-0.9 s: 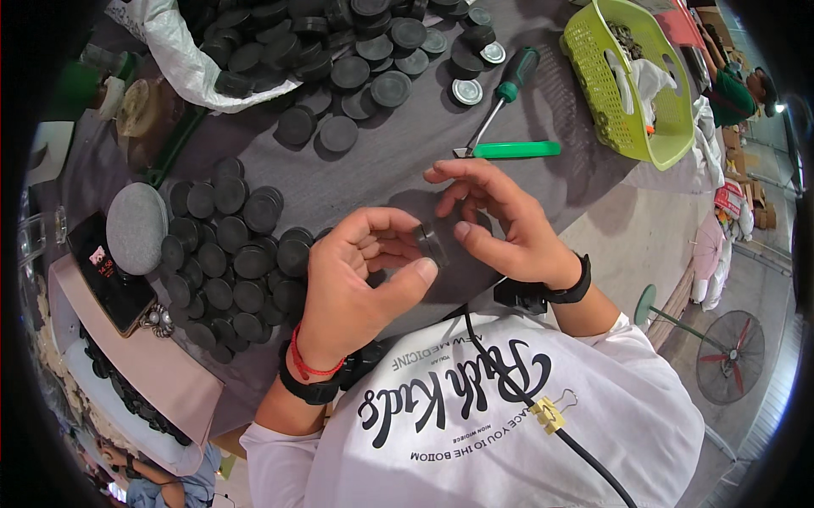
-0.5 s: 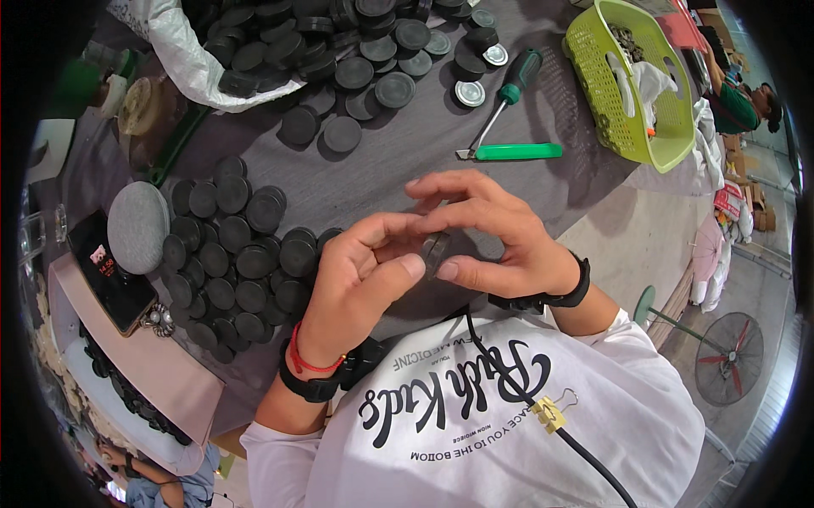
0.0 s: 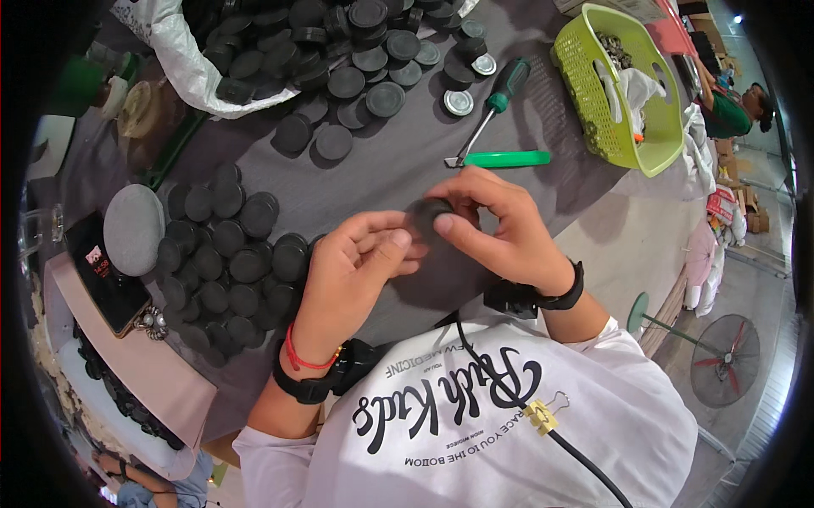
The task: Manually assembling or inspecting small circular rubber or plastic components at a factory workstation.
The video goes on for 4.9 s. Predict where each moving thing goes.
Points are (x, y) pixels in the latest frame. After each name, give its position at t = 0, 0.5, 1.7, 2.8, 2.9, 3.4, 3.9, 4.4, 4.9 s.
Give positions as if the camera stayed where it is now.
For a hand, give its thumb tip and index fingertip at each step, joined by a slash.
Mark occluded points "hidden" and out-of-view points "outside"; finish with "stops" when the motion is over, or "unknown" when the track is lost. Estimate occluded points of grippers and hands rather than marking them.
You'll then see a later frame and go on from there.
black round plastic cap: (430, 216) (430, 190) (430, 190) (437, 206) (441, 210) (420, 196) stops
green and black screwdriver: (499, 100) (499, 95) (489, 177) (462, 197) (464, 205) (550, 207) (502, 196) (474, 190) (508, 86)
left hand: (406, 237)/(407, 219) (451, 288)/(449, 269) (454, 279)/(450, 262) (457, 286)/(454, 272) (457, 286)/(454, 271) (457, 284)/(453, 268) (455, 284)/(453, 271) stops
right hand: (443, 237)/(433, 206) (525, 98)/(502, 72) (460, 179)/(461, 158) (443, 214)/(457, 180) (447, 221)/(464, 185) (483, 192)/(495, 183) (458, 190)/(465, 177) (421, 200)/(437, 182) (468, 161)/(486, 130)

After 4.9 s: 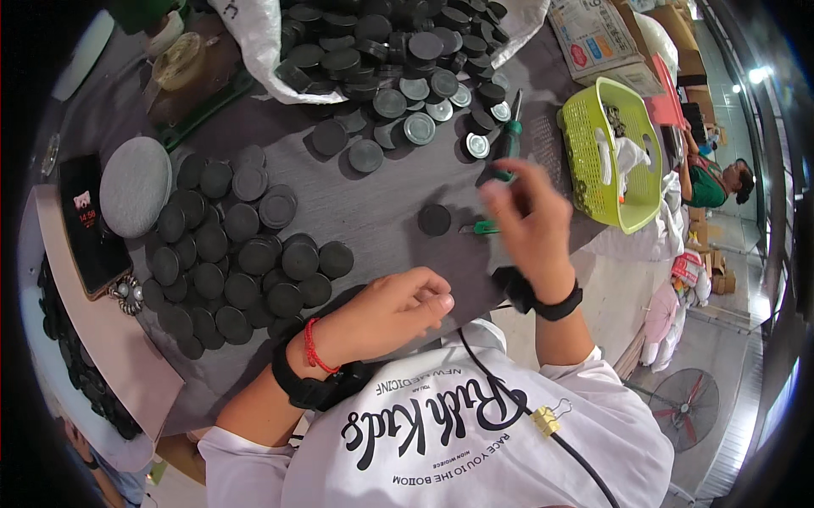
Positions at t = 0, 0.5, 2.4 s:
black round plastic cap: (434, 220) (443, 273) (439, 268)
left hand: (446, 304)/(444, 297) (434, 280)/(423, 255) (435, 291)/(429, 246)
right hand: (478, 198)/(496, 173) (458, 295)/(447, 242) (458, 283)/(464, 228)

